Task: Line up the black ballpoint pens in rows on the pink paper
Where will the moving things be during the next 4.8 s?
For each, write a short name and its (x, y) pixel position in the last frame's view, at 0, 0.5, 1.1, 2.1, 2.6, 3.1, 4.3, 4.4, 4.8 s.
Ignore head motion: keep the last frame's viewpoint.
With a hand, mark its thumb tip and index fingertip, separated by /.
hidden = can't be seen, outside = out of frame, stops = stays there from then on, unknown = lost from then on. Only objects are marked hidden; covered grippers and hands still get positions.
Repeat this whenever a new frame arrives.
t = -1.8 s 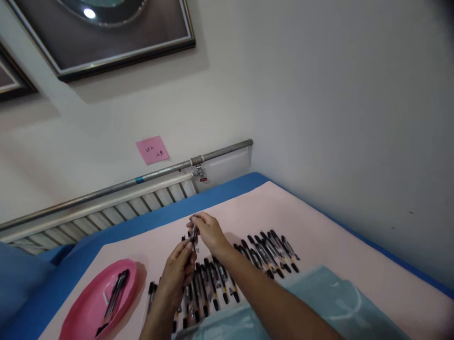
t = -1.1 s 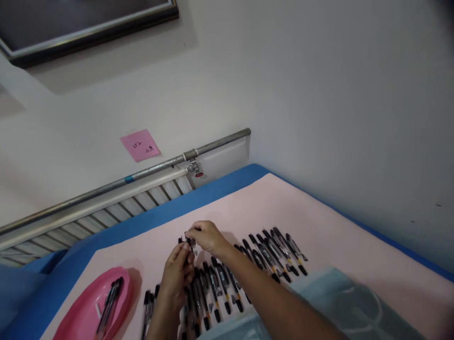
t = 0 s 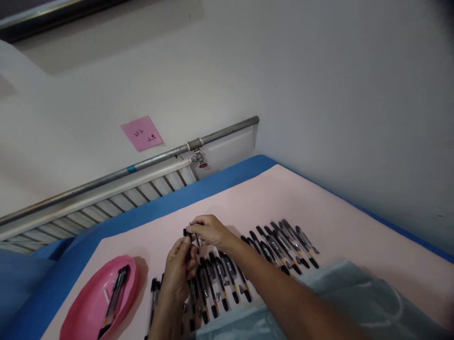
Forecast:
black ballpoint pen: (190, 246) (189, 248) (190, 252) (190, 257) (187, 255) (205, 232) (196, 238) stops
left hand: (191, 236)/(190, 244) (191, 235)/(191, 243) (194, 237)/(196, 243) (190, 241)/(192, 242) (191, 240)/(187, 232) (175, 242)/(174, 238) (176, 247)/(177, 244) stops
right hand: (188, 229)/(189, 231) (186, 227)/(187, 230) (196, 216)/(196, 219) (209, 207)/(212, 210) (187, 234)/(189, 234) (204, 213)/(207, 213) (216, 232)/(214, 232) (217, 235)/(215, 235) (211, 224)/(208, 219)

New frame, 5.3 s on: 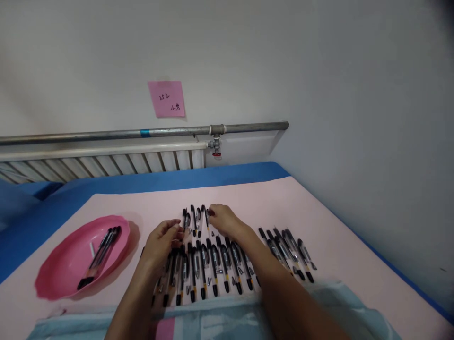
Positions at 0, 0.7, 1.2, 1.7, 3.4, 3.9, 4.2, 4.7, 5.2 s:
black ballpoint pen: hidden hidden hidden hidden (109, 239) (169, 217) (193, 218) (188, 229) (186, 230)
clear and black pen cap: hidden hidden hidden hidden (114, 232) (171, 205) (198, 203) (202, 210) (204, 210)
left hand: (181, 223)/(181, 222) (178, 222)/(177, 221) (166, 221)/(166, 219) (167, 222)/(168, 220) (113, 244)/(111, 244) (171, 216)/(173, 216) (195, 222)/(195, 223) (191, 221)/(190, 225) (189, 222)/(190, 226)
right hand: (211, 218)/(208, 216) (212, 216)/(210, 214) (220, 225)/(215, 225) (214, 234)/(210, 231) (217, 217)/(214, 217) (196, 204)/(193, 210) (201, 196)/(196, 205) (188, 210)/(191, 213) (187, 212)/(187, 213)

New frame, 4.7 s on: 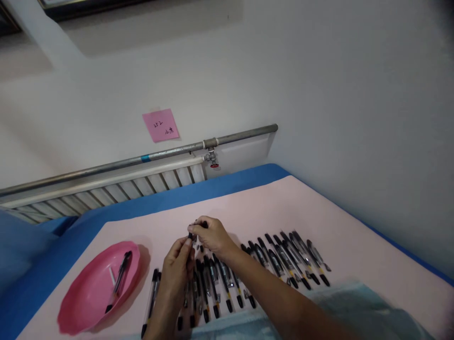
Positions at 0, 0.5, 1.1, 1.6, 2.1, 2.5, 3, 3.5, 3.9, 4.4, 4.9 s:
black ballpoint pen: (191, 246) (189, 248) (186, 251) (185, 251) (186, 250) (186, 252) (187, 251) (188, 252) (185, 260) (189, 253) (221, 228)
clear and black pen cap: (203, 225) (205, 225) (207, 224) (205, 225) (216, 212) (206, 221) (211, 217) (217, 212) (193, 241) (198, 236) (226, 219)
left hand: (193, 237)/(193, 241) (191, 239)/(193, 243) (187, 243)/(191, 246) (187, 239)/(192, 244) (186, 244)/(194, 248) (188, 243)/(195, 247) (189, 247)/(192, 248) (191, 248)/(195, 248) (184, 241)/(186, 238) (182, 240)/(188, 235) (184, 243)/(188, 239)
right hand: (189, 227)/(192, 229) (188, 229)/(189, 230) (191, 230)/(188, 229) (186, 230)/(186, 232) (200, 213)/(199, 215) (192, 226)/(195, 226) (199, 219)/(202, 221) (207, 210)/(210, 213) (184, 248)/(185, 251) (189, 242)/(190, 246) (220, 224)/(221, 227)

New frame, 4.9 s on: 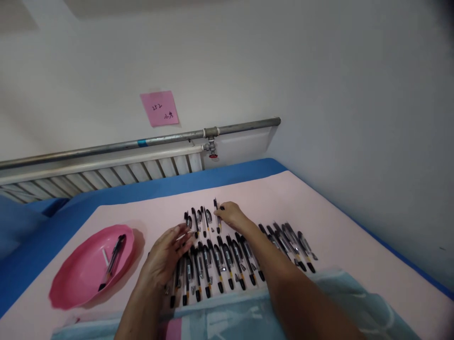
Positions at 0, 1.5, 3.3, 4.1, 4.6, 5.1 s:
clear and black pen cap: hidden hidden hidden (213, 189) (204, 211) (199, 215)
right hand: (216, 212)/(217, 215) (223, 222)/(221, 224) (213, 205)/(209, 204) (206, 193)/(209, 192) (187, 213)/(188, 214) (184, 215)/(186, 217)

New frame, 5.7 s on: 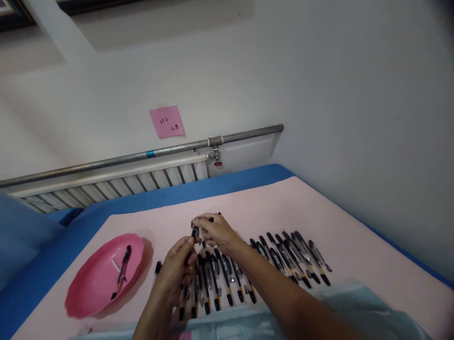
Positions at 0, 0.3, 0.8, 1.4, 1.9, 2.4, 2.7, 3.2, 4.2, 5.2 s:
black ballpoint pen: (192, 245) (192, 251) (188, 253) (187, 246) (223, 213) (230, 225) (230, 226) (229, 228) stops
clear and black pen cap: (211, 220) (223, 209) (211, 220) (203, 228) (240, 200) (235, 211) (233, 213) (235, 214) (232, 219) (231, 224)
left hand: (193, 236)/(198, 241) (198, 240)/(201, 245) (191, 239)/(193, 240) (194, 238)/(193, 234) (193, 239)/(191, 231) (196, 243)/(196, 235) (196, 245)/(197, 237) (198, 245)/(198, 239) stops
right hand: (193, 221)/(195, 224) (208, 206)/(210, 209) (199, 218)/(200, 221) (191, 231)/(193, 235) (224, 201)/(224, 205) (226, 215)/(230, 221) (226, 215)/(229, 222) (229, 217)/(232, 223) (234, 218)/(230, 214) (234, 224)/(232, 223)

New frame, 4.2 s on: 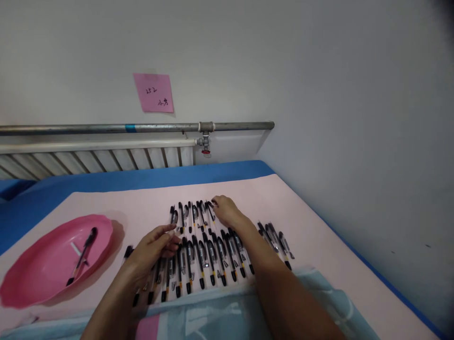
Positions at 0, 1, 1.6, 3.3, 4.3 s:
black ballpoint pen: (82, 256) (82, 256) (78, 241) (272, 256) (249, 244)
left hand: (176, 230)/(177, 225) (175, 231)/(176, 226) (92, 234)/(90, 230) (270, 241)/(258, 247) (251, 236)/(245, 244)
right hand: (216, 207)/(212, 202) (215, 212)/(213, 211) (213, 202)/(213, 203) (258, 227)/(260, 233) (247, 226)/(245, 231)

